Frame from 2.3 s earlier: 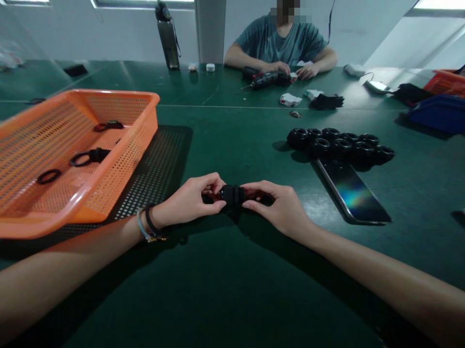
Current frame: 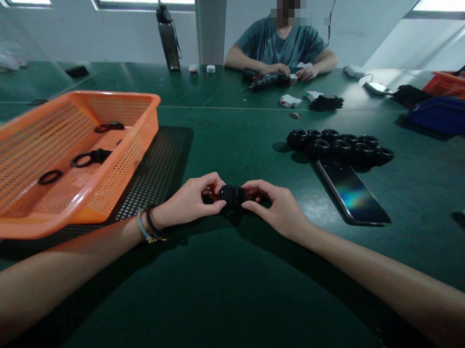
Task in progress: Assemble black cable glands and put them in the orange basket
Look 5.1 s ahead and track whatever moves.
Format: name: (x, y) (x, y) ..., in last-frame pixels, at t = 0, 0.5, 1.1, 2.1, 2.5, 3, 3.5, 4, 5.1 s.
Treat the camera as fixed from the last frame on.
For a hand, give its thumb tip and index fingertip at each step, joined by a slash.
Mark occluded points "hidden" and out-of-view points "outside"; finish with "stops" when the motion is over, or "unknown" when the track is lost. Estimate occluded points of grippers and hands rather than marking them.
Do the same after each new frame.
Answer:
left hand: (225, 203)/(216, 197) (230, 209)/(231, 190) (230, 209)/(232, 192) (232, 216)/(232, 199) (231, 215)/(232, 200) (230, 214)/(235, 203) (233, 214)/(232, 197) (235, 214)/(234, 200) (231, 213)/(234, 203)
right hand: (243, 203)/(238, 193) (243, 205)/(239, 194) (242, 204)/(239, 197) (241, 208)/(237, 199) (241, 209)/(237, 198) (241, 209)/(235, 202) (238, 210)/(235, 194) (239, 210)/(234, 199) (237, 212)/(234, 202)

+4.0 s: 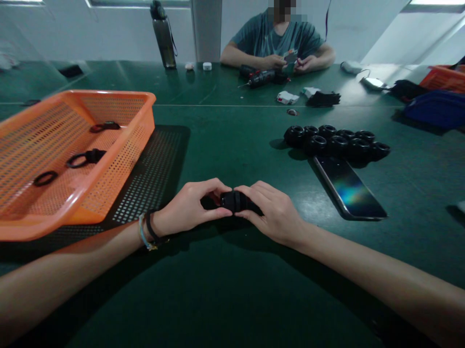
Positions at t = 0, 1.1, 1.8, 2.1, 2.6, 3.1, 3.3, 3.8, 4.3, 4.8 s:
left hand: (232, 212)/(231, 198) (229, 211)/(231, 201) (232, 212)/(231, 198) (233, 212)/(233, 200) (230, 210)/(232, 199) (235, 208)/(239, 194) (235, 210)/(241, 196) (235, 209)/(236, 196) (233, 210)/(235, 195) (236, 205)/(240, 198)

